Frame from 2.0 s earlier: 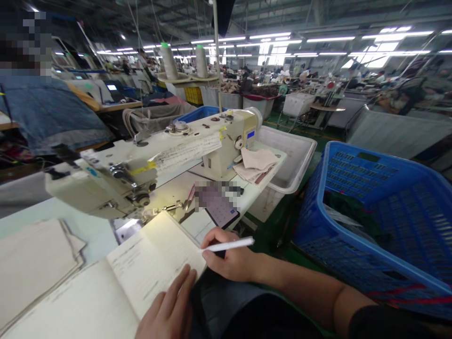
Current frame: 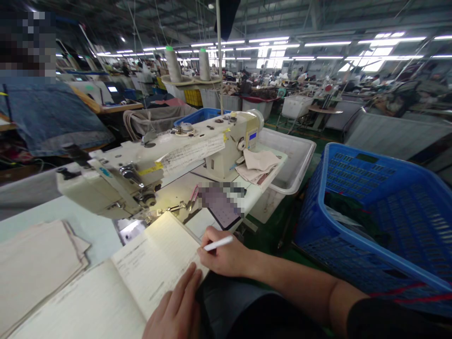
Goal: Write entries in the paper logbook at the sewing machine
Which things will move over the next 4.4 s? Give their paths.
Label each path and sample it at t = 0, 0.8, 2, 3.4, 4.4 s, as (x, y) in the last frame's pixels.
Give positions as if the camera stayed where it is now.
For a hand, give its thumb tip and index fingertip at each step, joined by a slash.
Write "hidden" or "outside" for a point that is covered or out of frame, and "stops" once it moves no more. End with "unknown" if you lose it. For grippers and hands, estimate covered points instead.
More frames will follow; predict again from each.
white pen: (216, 245) (214, 247) (220, 244) (226, 237) (229, 239)
left hand: (194, 300)/(199, 272) (191, 300)/(197, 273) (187, 310)/(200, 277) (190, 301)/(200, 273) (187, 307)/(201, 276)
right hand: (200, 252)/(205, 250) (201, 251)/(204, 248) (204, 251)/(210, 253) (207, 248)/(213, 247) (208, 249)/(215, 250)

